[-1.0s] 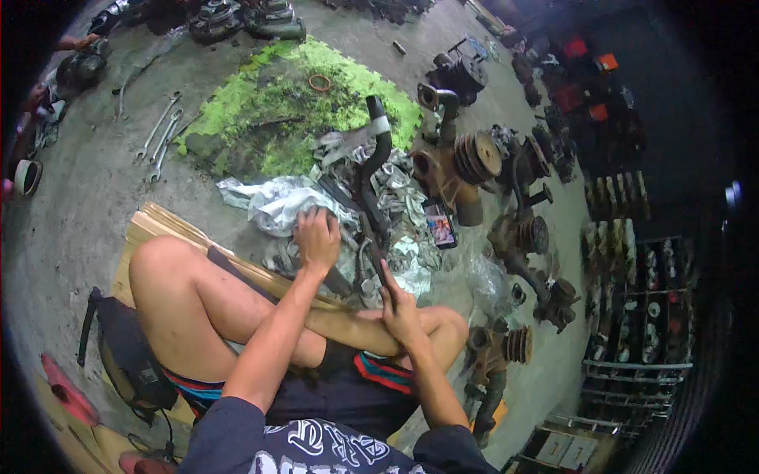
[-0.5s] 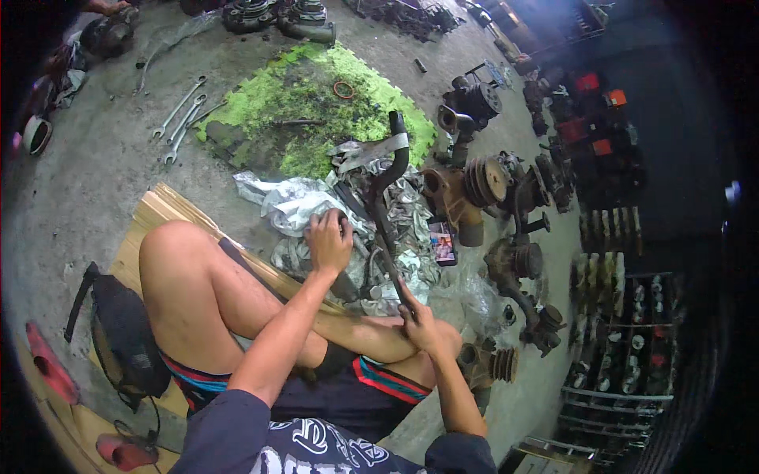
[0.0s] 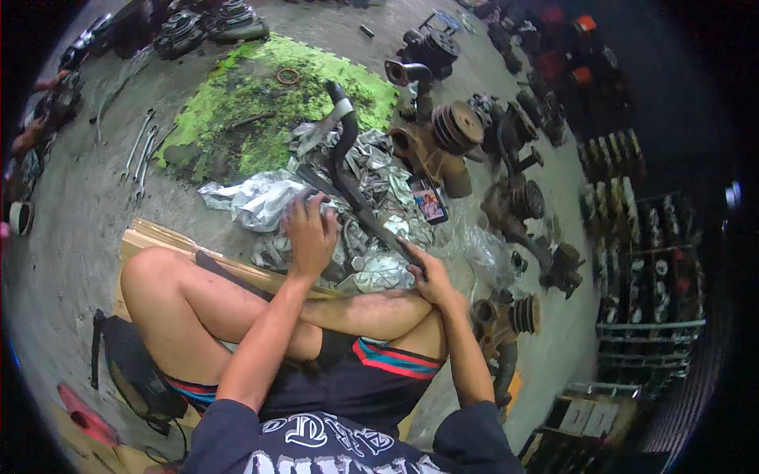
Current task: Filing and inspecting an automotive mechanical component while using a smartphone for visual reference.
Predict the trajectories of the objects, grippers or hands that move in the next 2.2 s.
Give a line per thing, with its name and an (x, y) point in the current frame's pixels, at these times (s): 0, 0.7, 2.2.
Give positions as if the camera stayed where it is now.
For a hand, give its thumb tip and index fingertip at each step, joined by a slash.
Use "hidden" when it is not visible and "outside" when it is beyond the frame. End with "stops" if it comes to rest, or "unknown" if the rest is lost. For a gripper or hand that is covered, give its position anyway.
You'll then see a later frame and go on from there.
flat metal hand file: (393, 243) (376, 238) (399, 230)
left hand: (327, 212)/(322, 199) (346, 230)/(336, 199) (344, 223)/(332, 192)
right hand: (416, 265)/(409, 236) (394, 248)/(392, 241) (393, 250)/(396, 228)

